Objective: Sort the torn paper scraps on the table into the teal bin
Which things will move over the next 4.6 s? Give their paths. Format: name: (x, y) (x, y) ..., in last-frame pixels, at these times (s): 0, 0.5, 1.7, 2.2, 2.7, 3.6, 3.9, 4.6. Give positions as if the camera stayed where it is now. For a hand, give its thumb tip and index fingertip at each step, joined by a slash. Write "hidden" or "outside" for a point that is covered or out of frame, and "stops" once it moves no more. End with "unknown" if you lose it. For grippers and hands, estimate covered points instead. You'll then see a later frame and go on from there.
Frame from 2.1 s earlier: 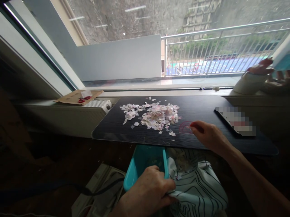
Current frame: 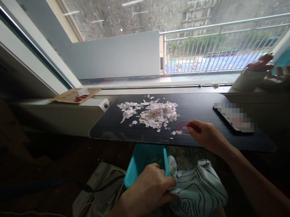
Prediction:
pale bag with black line pattern: (198, 181) (198, 182) (195, 182) (194, 181) (193, 181) (195, 181) (194, 181) (190, 179)
translucent pink protractor: (183, 128) (189, 127) (191, 137) (185, 128) (185, 127) (183, 130) (184, 136) (180, 132)
white torn paper scrap: (179, 132) (179, 132) (184, 144) hidden hidden hidden hidden hidden
left hand: (174, 201)/(168, 191) (176, 200)/(169, 192) (174, 196)/(167, 190) (173, 194)/(166, 189) (173, 194)/(166, 188) (174, 194)/(167, 188) (176, 194)/(167, 189) (170, 191)/(164, 187)
right hand: (189, 128)/(187, 128) (196, 127)/(194, 127) (198, 135)/(195, 136) (190, 126)/(188, 127) (190, 127)/(189, 128) (190, 129)/(188, 130) (192, 133)/(190, 135) (189, 132)/(187, 133)

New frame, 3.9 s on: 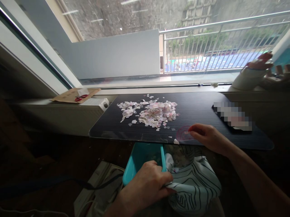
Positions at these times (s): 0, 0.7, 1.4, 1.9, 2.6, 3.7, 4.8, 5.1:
teal plastic bin: (144, 160) (141, 160) (151, 159) (164, 158) (163, 159) (163, 159) (158, 159) (151, 158)
pale bag with black line pattern: (193, 179) (189, 177) (200, 184) (214, 186) (214, 186) (213, 186) (206, 183) (201, 181)
translucent pink protractor: (183, 134) (180, 131) (183, 123) (174, 130) (170, 125) (179, 133) (166, 125) (173, 126)
left hand: (175, 191)/(166, 186) (170, 189)/(163, 184) (179, 198)/(170, 189) (194, 206)/(185, 191) (194, 205)/(184, 190) (193, 205)/(183, 191) (187, 204)/(178, 190) (179, 199)/(171, 187)
right hand: (191, 132)/(190, 134) (188, 131)/(186, 132) (189, 126)/(187, 125) (181, 129)/(180, 129) (176, 127)/(175, 127) (187, 138)/(185, 136) (171, 126)/(170, 127) (178, 127)/(176, 128)

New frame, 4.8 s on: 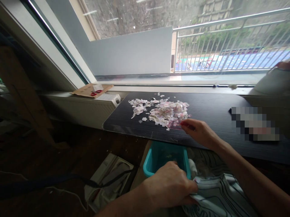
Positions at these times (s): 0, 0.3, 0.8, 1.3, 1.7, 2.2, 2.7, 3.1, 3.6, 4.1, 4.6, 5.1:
teal plastic bin: (166, 158) (160, 157) (145, 154) (146, 154) (146, 154) (147, 154) (150, 155) (155, 155) (149, 154) (155, 156) (157, 156) (159, 157)
pale bag with black line pattern: (219, 190) (213, 188) (190, 178) (192, 177) (192, 178) (194, 178) (198, 181) (204, 185) (197, 180) (206, 183) (208, 184) (211, 186)
translucent pink protractor: (177, 125) (184, 127) (188, 129) (197, 136) (194, 132) (183, 127) (185, 126) (188, 128) (196, 138) (180, 119) (175, 121) (172, 125)
pink torn paper scrap: hidden hidden hidden hidden hidden (175, 130) (178, 131) (180, 134) (190, 151) hidden hidden hidden
left hand: (196, 208)/(187, 192) (188, 201)/(180, 188) (172, 185)/(166, 179) (172, 184)/(168, 178) (173, 184)/(168, 178) (174, 185)/(168, 179) (178, 189)/(171, 181) (183, 194)/(174, 184) (176, 185)/(171, 179) (182, 195)/(174, 185) (185, 199)/(176, 187) (186, 201)/(177, 188)
right hand: (182, 126)/(181, 127) (190, 128)/(187, 129) (195, 131)/(194, 134) (204, 137)/(202, 139) (200, 133)/(198, 135) (189, 127)/(187, 128) (192, 127)/(190, 129) (194, 128)/(193, 131) (203, 137)/(203, 141) (186, 122)/(184, 122) (181, 123)/(178, 123) (177, 126)/(176, 127)

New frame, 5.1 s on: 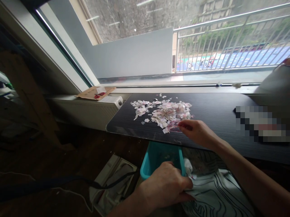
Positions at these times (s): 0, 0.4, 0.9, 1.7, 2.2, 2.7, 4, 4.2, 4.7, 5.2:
teal plastic bin: (162, 158) (161, 158) (163, 158) (165, 158) (166, 159) (166, 158) (166, 159) (165, 159) (165, 158) (141, 157)
pale bag with black line pattern: (217, 188) (215, 188) (217, 190) (220, 190) (222, 192) (221, 191) (221, 192) (221, 192) (220, 190) (188, 180)
translucent pink protractor: (174, 125) (177, 126) (174, 125) (176, 125) (178, 131) (177, 130) (176, 129) (176, 134) (175, 128) (172, 127)
left hand: (191, 204)/(182, 190) (191, 204)/(181, 190) (192, 206)/(182, 192) (194, 207)/(185, 193) (196, 209)/(186, 194) (196, 209)/(186, 194) (196, 209)/(186, 194) (196, 209)/(186, 195) (193, 208)/(183, 193) (168, 192)/(162, 183)
right hand: (180, 127)/(179, 128) (183, 127)/(181, 127) (181, 127)/(179, 128) (183, 127)/(181, 129) (185, 133)/(183, 134) (183, 130)/(181, 131) (183, 130)/(182, 131) (182, 133)/(181, 134) (182, 131)/(180, 132) (178, 128)/(177, 130)

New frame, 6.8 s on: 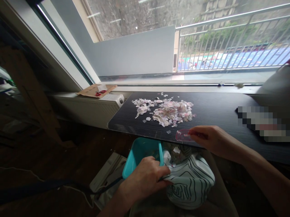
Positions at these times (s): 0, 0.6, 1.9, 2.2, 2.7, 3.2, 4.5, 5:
teal plastic bin: (143, 154) (143, 154) (165, 156) (168, 156) (168, 157) (169, 157) (167, 157) (162, 156)
pale bag with black line pattern: (189, 177) (189, 177) (218, 189) (223, 191) (222, 190) (222, 187) (222, 189) (215, 187)
translucent pink protractor: (184, 135) (182, 130) (177, 125) (178, 130) (176, 128) (180, 138) (180, 125) (186, 129)
left hand: (169, 185)/(165, 179) (169, 185)/(165, 178) (192, 204)/(183, 191) (196, 206)/(186, 192) (197, 206)/(187, 192) (199, 207)/(187, 192) (195, 206)/(186, 192) (190, 201)/(181, 189)
right hand: (191, 136)/(189, 137) (190, 132)/(188, 134) (183, 126)/(181, 126) (185, 131)/(183, 131) (183, 132)/(180, 132) (189, 139)/(186, 139) (188, 127)/(185, 127) (192, 130)/(190, 132)

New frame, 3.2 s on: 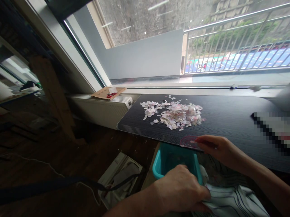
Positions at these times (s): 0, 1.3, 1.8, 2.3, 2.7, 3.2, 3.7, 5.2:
teal plastic bin: (177, 161) (175, 160) (170, 159) (166, 157) (175, 161) (175, 161) (171, 159) (158, 157)
pale bag with black line pattern: (236, 198) (235, 200) (228, 197) (221, 195) (234, 202) (236, 201) (230, 198) (210, 185)
translucent pink protractor: (188, 142) (189, 129) (195, 133) (190, 129) (186, 126) (185, 129) (182, 140) (195, 119)
left hand: outside/(196, 199) (205, 215)/(195, 199) (199, 210)/(190, 195) (196, 201)/(187, 190) (205, 216)/(197, 200) (207, 216)/(197, 198) (203, 210)/(192, 194) (187, 198)/(179, 188)
right hand: (198, 144)/(195, 143) (197, 131)/(194, 131) (201, 134)/(199, 136) unknown

